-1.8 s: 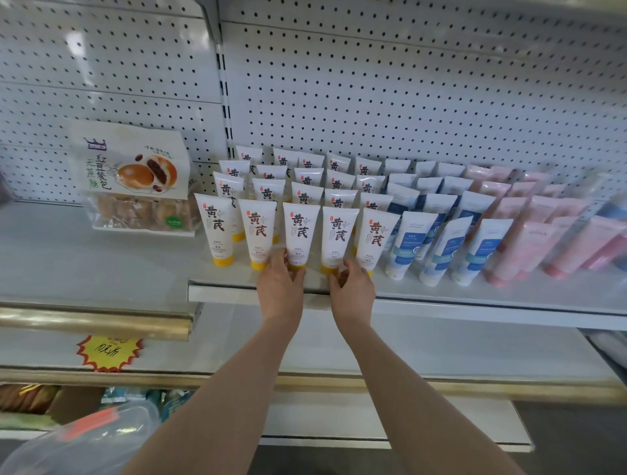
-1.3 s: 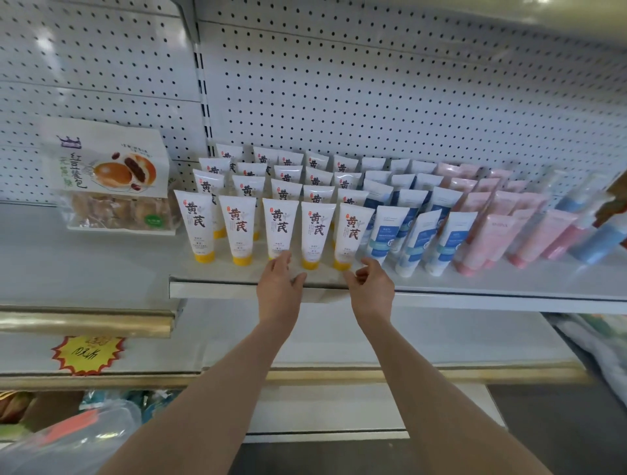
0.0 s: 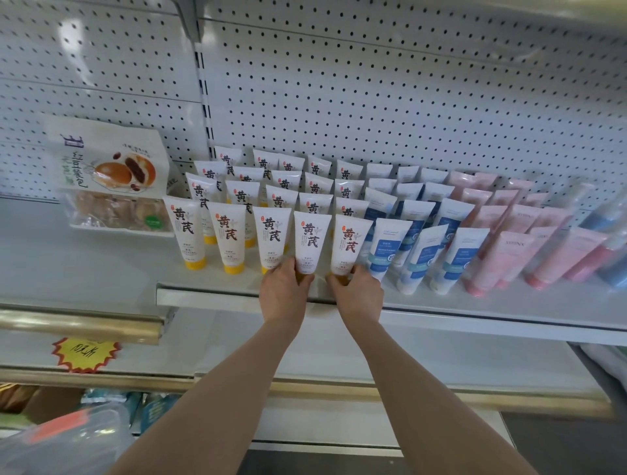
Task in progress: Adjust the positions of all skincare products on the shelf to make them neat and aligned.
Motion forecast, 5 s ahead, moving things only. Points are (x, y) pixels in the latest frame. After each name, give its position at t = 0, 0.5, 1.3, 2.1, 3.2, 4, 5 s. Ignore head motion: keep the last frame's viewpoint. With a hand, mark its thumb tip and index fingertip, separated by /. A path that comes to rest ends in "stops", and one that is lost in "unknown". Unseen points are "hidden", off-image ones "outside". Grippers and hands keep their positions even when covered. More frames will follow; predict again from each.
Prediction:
left hand: (311, 275)/(297, 274) (310, 275)/(296, 271) (323, 186)/(327, 173) (322, 205)/(315, 201) (302, 173)/(306, 166) (244, 201)/(245, 197) (219, 183)/(223, 174)
right hand: (332, 274)/(347, 274) (334, 277)/(350, 274) (369, 179)/(363, 174) (341, 209)/(337, 202) (323, 174)/(322, 170) (275, 202)/(278, 198) (238, 188)/(239, 178)

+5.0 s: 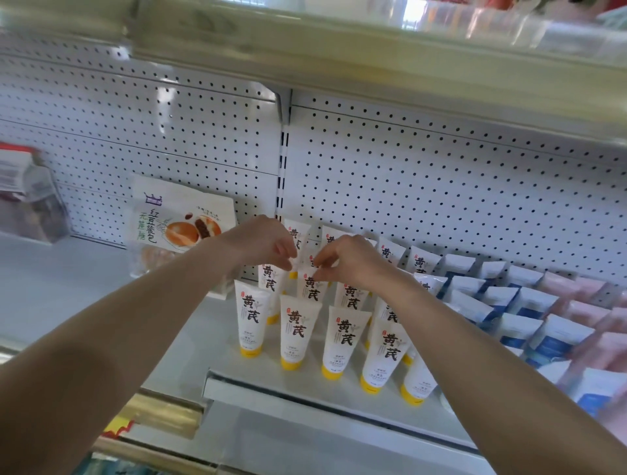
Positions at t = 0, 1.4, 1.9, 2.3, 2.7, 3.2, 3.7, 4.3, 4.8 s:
left hand: (292, 269)/(296, 256) (275, 274)/(282, 262) (327, 275)/(334, 258) (357, 292)/(356, 286) (356, 292)/(349, 291) (380, 261)/(386, 256) (395, 279)/(396, 270) (400, 278)/(387, 269) (396, 252)/(394, 253)
right hand: (312, 277)/(313, 265) (300, 279)/(309, 274) (346, 267)/(346, 262) (384, 302)/(383, 288) (390, 307)/(392, 304) (431, 261)/(426, 253) (423, 288)/(417, 277) (429, 288)/(426, 284) (408, 262)/(406, 258)

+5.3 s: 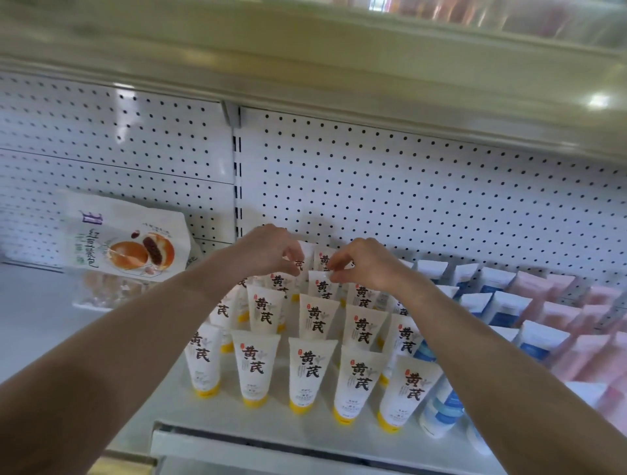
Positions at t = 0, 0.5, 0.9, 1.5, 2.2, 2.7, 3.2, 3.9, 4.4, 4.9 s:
white tube with yellow cap: (256, 248) (256, 248) (256, 248) (256, 248) (256, 248) (256, 248) (256, 248) (256, 251) (243, 247) (242, 246)
white tube with yellow cap: (298, 253) (298, 253) (298, 253) (298, 253) (298, 253) (298, 253) (298, 253) (295, 254) (282, 254) (283, 250)
left hand: (301, 272)/(302, 260) (284, 277)/(287, 271) (282, 276)/(286, 272) (269, 255)/(272, 245) (241, 263)/(250, 257) (237, 266)/(249, 257) (252, 237)/(258, 233) (257, 242)/(263, 240) (241, 242)/(248, 240) (265, 235)/(270, 228)
right hand: (330, 278)/(326, 268) (320, 282)/(318, 275) (320, 285)/(318, 277) (305, 259)/(306, 258) (277, 271)/(276, 265) (273, 276)/(270, 268) (298, 233)/(294, 231) (297, 248)/(298, 247) (283, 248)/(278, 247) (298, 235)/(293, 232)

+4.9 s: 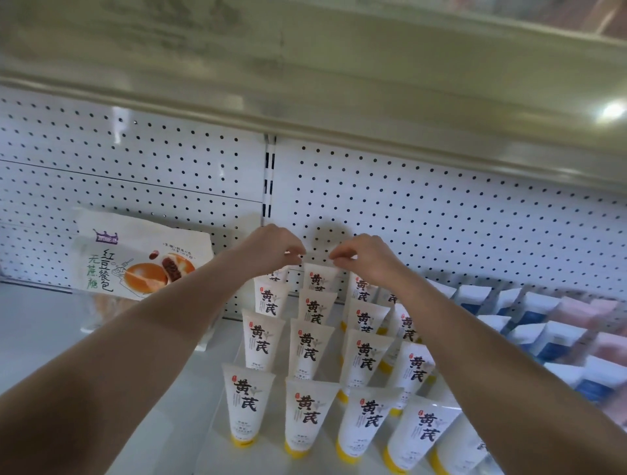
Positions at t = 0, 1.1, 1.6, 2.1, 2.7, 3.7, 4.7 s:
white tube with yellow cap: (435, 295) (435, 295) (435, 295) (435, 295) (435, 297) (447, 302) hidden
left hand: (300, 259)/(304, 251) (359, 281)/(352, 280) (360, 280)/(353, 281) (409, 274)/(401, 272) (420, 286)/(420, 268) (410, 292)/(405, 288) (453, 317)/(455, 301)
right hand: (336, 259)/(330, 255) (399, 283)/(396, 281) (405, 290)/(401, 286) (458, 271)/(447, 267) (440, 291)/(434, 282) (446, 294)/(439, 291) (479, 315)/(466, 305)

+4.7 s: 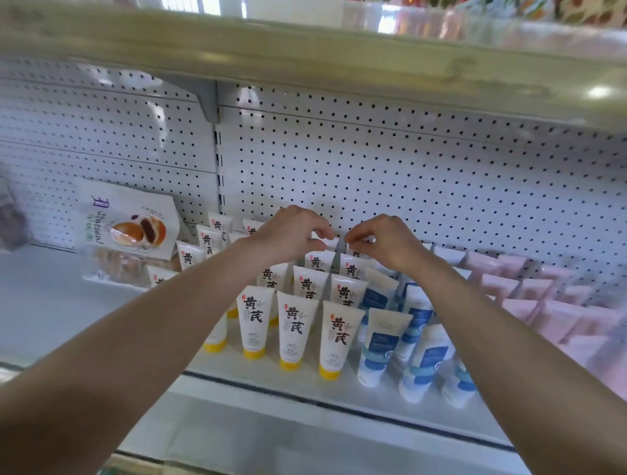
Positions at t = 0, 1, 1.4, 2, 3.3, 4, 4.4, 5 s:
blue and white tube: (460, 384) (460, 384) (460, 384) (460, 384) (460, 384) (473, 367) stops
left hand: (325, 243)/(332, 233) (279, 342)/(298, 320) (349, 342)/(364, 321) (387, 324)/(391, 304) (437, 329)/(436, 305) (450, 338)/(440, 327) (451, 340)/(442, 330) (437, 291)/(433, 275)
right hand: (352, 245)/(345, 239) (351, 343)/(338, 328) (433, 344)/(415, 324) (437, 353)/(421, 326) (483, 321)/(468, 314) (492, 345)/(480, 328) (482, 344)/(476, 332) (480, 293)/(469, 279)

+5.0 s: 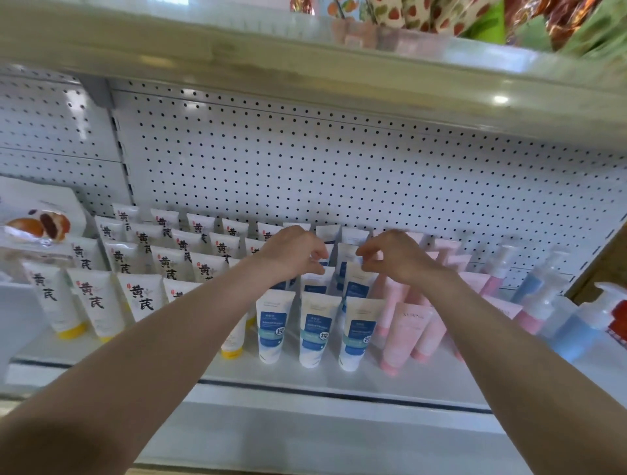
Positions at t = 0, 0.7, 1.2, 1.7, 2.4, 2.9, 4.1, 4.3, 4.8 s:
left hand: (324, 267)/(325, 253) (327, 279)/(316, 271) (310, 238)/(310, 237) (283, 267)/(286, 258) (295, 251)/(282, 254) (292, 234)/(294, 227) (310, 247)/(308, 239) (323, 253)/(320, 244) (325, 255)/(318, 250)
right hand: (364, 266)/(358, 255) (360, 279)/(357, 274) (340, 255)/(338, 248) (318, 268)/(313, 259) (317, 245)/(320, 252) (325, 245)/(318, 234) (349, 229)/(343, 227) (349, 251)/(346, 241) (358, 258)/(354, 254)

